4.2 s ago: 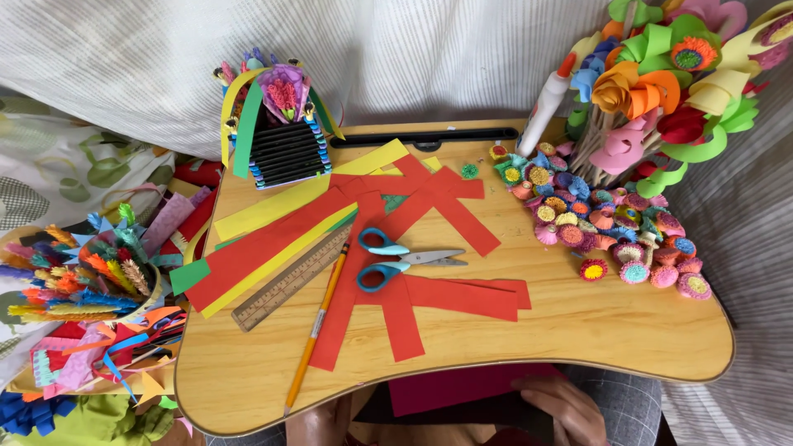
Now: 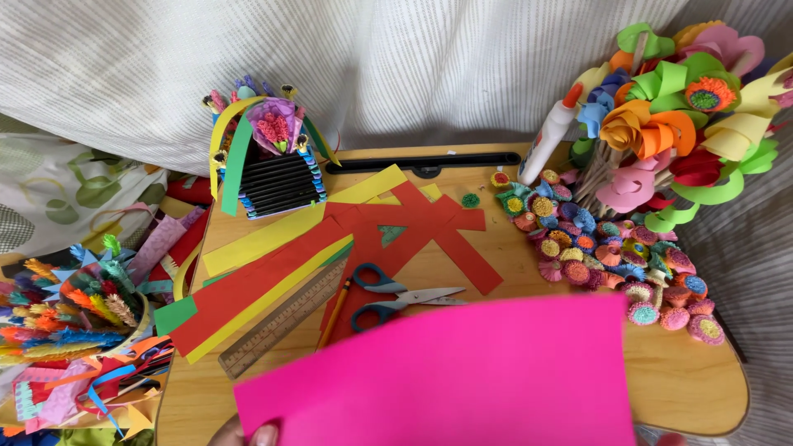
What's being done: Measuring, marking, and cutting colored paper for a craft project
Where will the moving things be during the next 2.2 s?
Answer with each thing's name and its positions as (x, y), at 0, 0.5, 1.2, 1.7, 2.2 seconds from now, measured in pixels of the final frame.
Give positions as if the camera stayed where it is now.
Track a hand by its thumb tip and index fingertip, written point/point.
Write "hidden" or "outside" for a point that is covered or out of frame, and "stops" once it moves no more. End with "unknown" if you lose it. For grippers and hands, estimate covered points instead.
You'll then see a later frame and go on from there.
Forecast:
bright pink paper sheet: hidden hidden (478, 279) (412, 344) (400, 347)

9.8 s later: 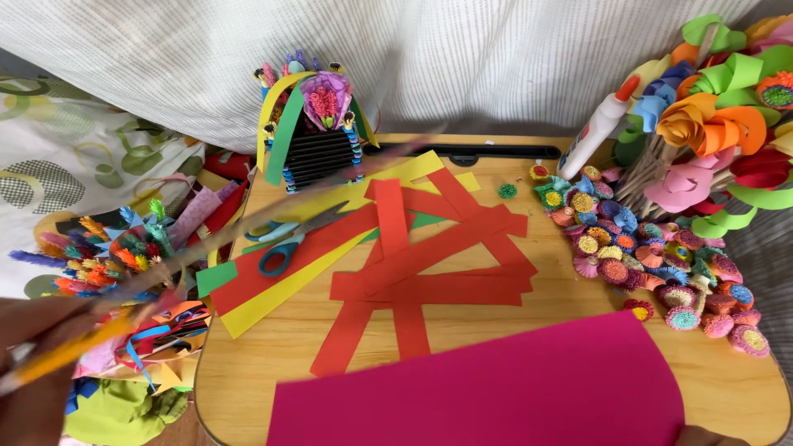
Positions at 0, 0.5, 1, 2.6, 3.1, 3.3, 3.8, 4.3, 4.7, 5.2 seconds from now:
bright pink paper sheet: hidden hidden (443, 314) (455, 309) (456, 313) (453, 311) (429, 305) (381, 284) (377, 279) (375, 272)
transparent ruler: (248, 225) (291, 153) (420, 260) (450, 333) (450, 333) (450, 333) (450, 333) (450, 333) (407, 274) (417, 272)
yellow pencil: (62, 353) (179, 358) (273, 363) (336, 214) (332, 229) (329, 221) (285, 259) (189, 307) (327, 355) (359, 370)
left hand: (133, 318)/(146, 289) (104, 321)/(102, 303) (289, 340)/(293, 327) (323, 242)/(302, 233) (306, 248)/(291, 239) (313, 244)/(299, 232) (266, 266)/(276, 244) (174, 309)/(205, 263) (378, 374)/(356, 324) (389, 395)/(400, 375)

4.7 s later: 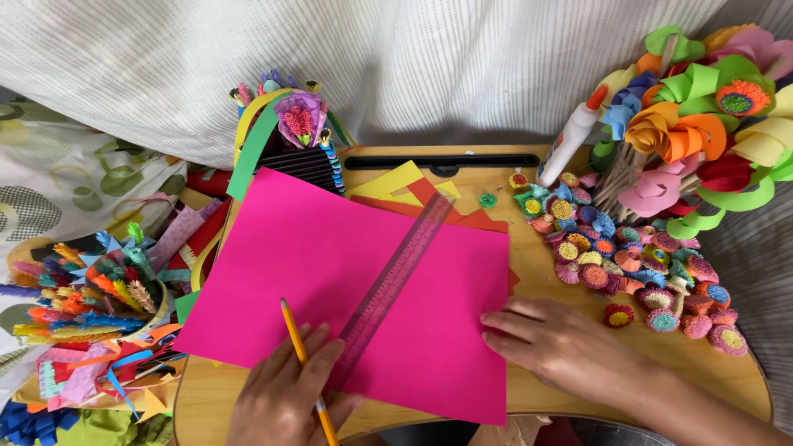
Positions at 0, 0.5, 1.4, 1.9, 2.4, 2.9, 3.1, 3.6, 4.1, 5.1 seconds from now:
bright pink paper sheet: (353, 297) (350, 290) (335, 271) (331, 277) stops
transparent ruler: (387, 289) (397, 286) (445, 287) (441, 302) (462, 297) (465, 288) stops
yellow pencil: (309, 375) (341, 390) (387, 360) (412, 268) (427, 261) (424, 260) (424, 260) (424, 259) (426, 263) (433, 278)
left hand: (361, 392)/(338, 342) (373, 413)/(384, 392) (433, 385)/(432, 382) (419, 258)/(426, 237) (441, 255)/(439, 232) (440, 250)/(435, 226) (439, 250)/(436, 226) (442, 250)/(435, 227) (449, 261)/(442, 228) (457, 280)/(463, 241)
right hand: (506, 343)/(489, 339) (498, 313)/(486, 315) (478, 359)/(481, 305) (437, 357)/(425, 293) (454, 328)/(450, 271) (458, 331)/(454, 261) (460, 331)/(453, 260) (466, 346)/(455, 262) (468, 356)/(454, 261) (466, 356)/(458, 260)

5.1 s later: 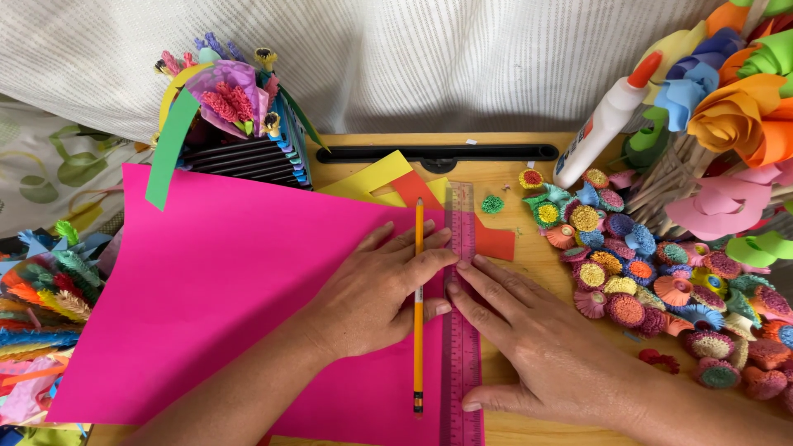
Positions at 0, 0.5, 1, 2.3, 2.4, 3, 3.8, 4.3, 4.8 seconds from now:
right hand: (457, 407)/(452, 282) (460, 374)/(448, 283) (457, 391)/(446, 285) stops

